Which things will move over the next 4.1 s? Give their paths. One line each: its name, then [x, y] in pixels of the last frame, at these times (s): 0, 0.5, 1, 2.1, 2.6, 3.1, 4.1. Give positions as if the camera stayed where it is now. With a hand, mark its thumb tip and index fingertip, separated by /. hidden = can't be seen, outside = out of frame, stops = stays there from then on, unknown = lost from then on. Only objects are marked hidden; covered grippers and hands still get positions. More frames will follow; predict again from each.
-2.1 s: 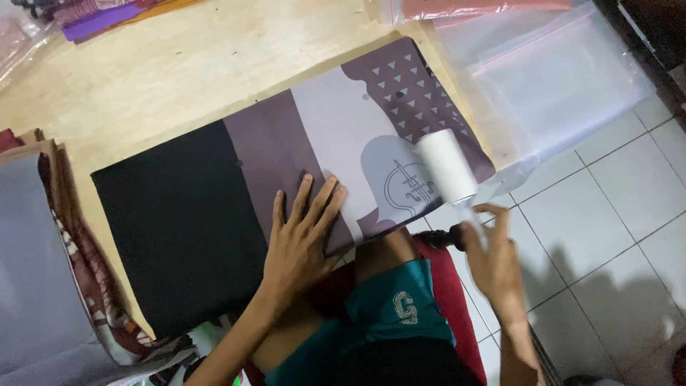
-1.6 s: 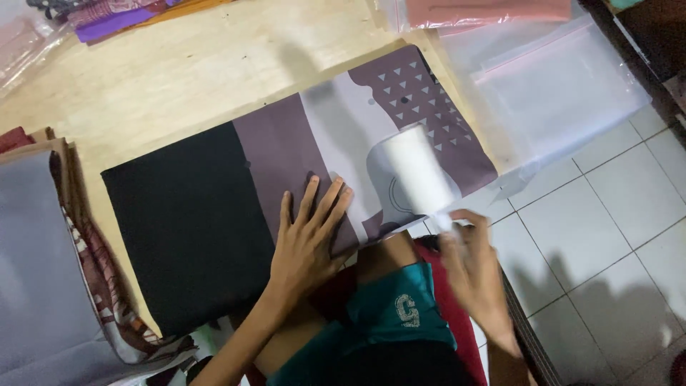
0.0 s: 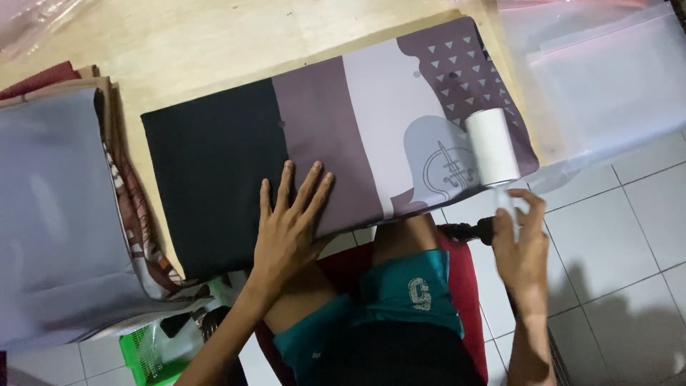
white lint roller: [494, 157] [617, 157] outside hidden hidden hidden [424, 104]
black and mauve scarf with violin print: [334, 148] [334, 148] [339, 149] [315, 91] [315, 82] [307, 75] [301, 67]
left hand: [333, 238]/[331, 176] [292, 211]/[262, 149] [171, 130]/[153, 114] outside outside outside [250, 236]/[220, 197]
right hand: [502, 214]/[509, 198] [559, 196]/[564, 195] [440, 48]/[433, 30] unknown

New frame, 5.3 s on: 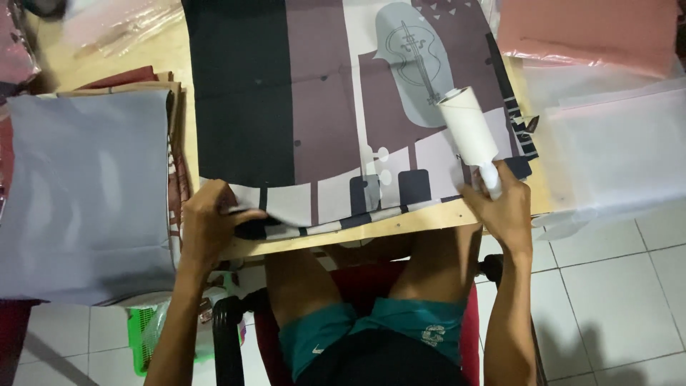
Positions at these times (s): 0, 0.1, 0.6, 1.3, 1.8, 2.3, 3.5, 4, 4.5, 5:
white lint roller: [472, 134] [480, 131] [458, 139] [506, 115] [551, 110] [523, 117] [561, 110] [511, 120] [516, 123] [522, 124]
left hand: [261, 210]/[228, 206] [263, 220]/[232, 209] [225, 181]/[224, 189] [234, 234]/[234, 216] [217, 229]/[219, 226] [230, 243]/[223, 220] [210, 229]/[211, 217] [198, 224]/[207, 215] [262, 256]/[263, 209] [484, 200]/[504, 160]
right hand: [459, 191]/[475, 177] [466, 186]/[478, 176] [445, 200]/[473, 175] [511, 160]/[520, 149] [545, 155]/[552, 143] [531, 167]/[532, 150] [547, 164]/[548, 162] [526, 170]/[525, 155] [529, 172]/[527, 158] [520, 172]/[526, 162]

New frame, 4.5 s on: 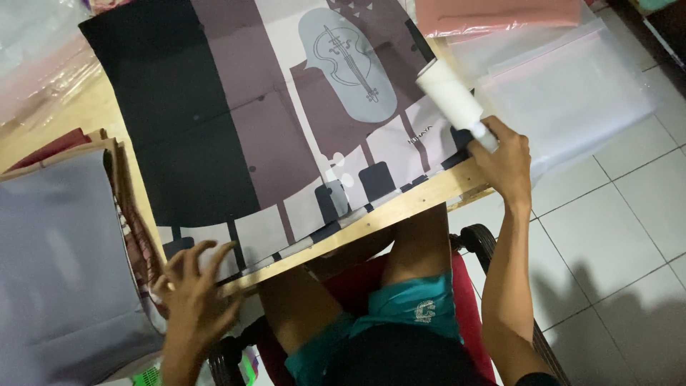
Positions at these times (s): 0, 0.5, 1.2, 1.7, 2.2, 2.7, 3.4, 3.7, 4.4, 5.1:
white lint roller: [453, 100] [460, 98] [511, 72] [502, 68] [509, 92] [498, 87] [499, 83] [498, 81] [390, 61] [354, 174]
left hand: [244, 289]/[233, 243] [444, 179]/[451, 137] [443, 140]/[440, 131] [452, 122]/[442, 124] [468, 129]/[460, 129] [458, 139]/[465, 129] [246, 253]/[223, 217] [240, 264]/[219, 224] [245, 187]/[206, 144] [339, 210]/[311, 156]
right hand: [476, 143]/[472, 130] [471, 144]/[474, 133] [479, 124]/[489, 121] [470, 117]/[485, 120] [472, 144]/[483, 147] [476, 127]/[478, 137] [475, 142]/[491, 140] [481, 142]/[496, 135] [411, 90]/[416, 73] [376, 216]/[387, 198]

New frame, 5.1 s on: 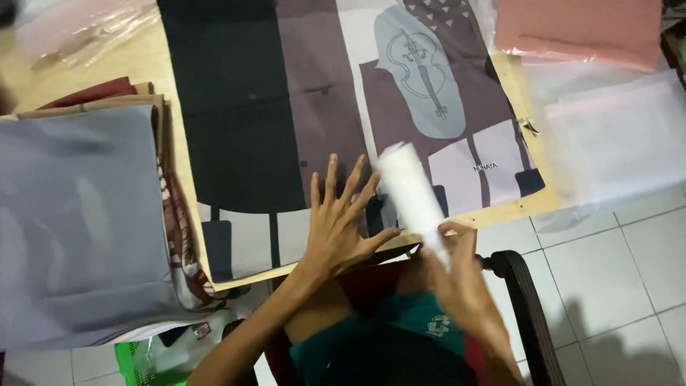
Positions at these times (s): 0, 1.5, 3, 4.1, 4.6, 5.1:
white lint roller: [414, 196] [539, 161] [510, 53] [518, 65] [428, 183] [594, 158]
left hand: [398, 233]/[380, 171] [404, 210]/[394, 155] [390, 143]/[363, 85] [393, 149]/[357, 80] [411, 218]/[397, 140] [406, 229]/[395, 149]
right hand: [431, 246]/[443, 228] [531, 230]/[549, 212] [498, 103]/[514, 91] [518, 109]/[530, 103] [444, 236]/[449, 221] [573, 212]/[591, 202]

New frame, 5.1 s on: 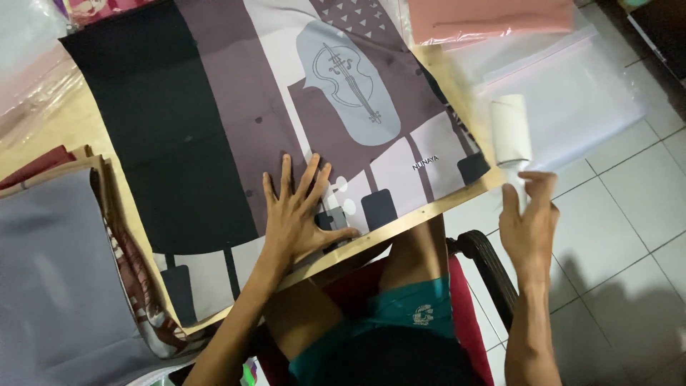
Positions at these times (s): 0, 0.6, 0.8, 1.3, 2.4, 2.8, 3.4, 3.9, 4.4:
white lint roller: [512, 137] [485, 150] [520, 150] [242, 288] [443, 163] [208, 279] [162, 167] [167, 200] [228, 242]
left hand: [358, 238]/[332, 165] [358, 236]/[330, 164] [348, 236]/[321, 167] [205, 274]/[186, 237] [245, 299]/[206, 269] [256, 325]/[209, 303] [255, 326]/[208, 300] [208, 319]/[148, 301] [215, 262]/[178, 234]
right hand: [505, 191]/[518, 178] [486, 198]/[496, 186] [506, 209]/[523, 198] [278, 331]/[272, 323] [440, 228]/[458, 216] [260, 266]/[242, 252] [209, 162]/[194, 153] [225, 238]/[211, 210] [268, 277]/[261, 257]

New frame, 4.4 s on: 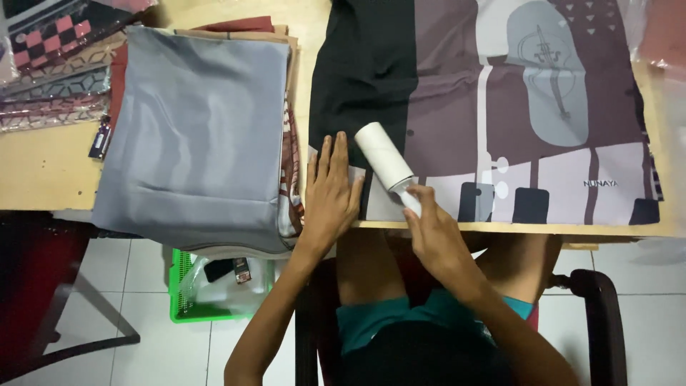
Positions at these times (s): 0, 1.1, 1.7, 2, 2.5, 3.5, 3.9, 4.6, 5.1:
white lint roller: [387, 163] [456, 189] [456, 193] [479, 166] [545, 56] [462, 146] [384, 199] [587, 191] [396, 103]
black and mauve scarf with violin print: [469, 81] [463, 102] [466, 86] [468, 75] stops
left hand: [363, 176]/[348, 135] outside unknown
right hand: [409, 211]/[409, 191] [458, 228]/[462, 223] [466, 233]/[470, 223] [480, 207]/[484, 202] [525, 117]/[537, 103] [461, 218]/[480, 197] [388, 259]/[380, 262] [549, 252]/[545, 245] [407, 147]/[410, 135]

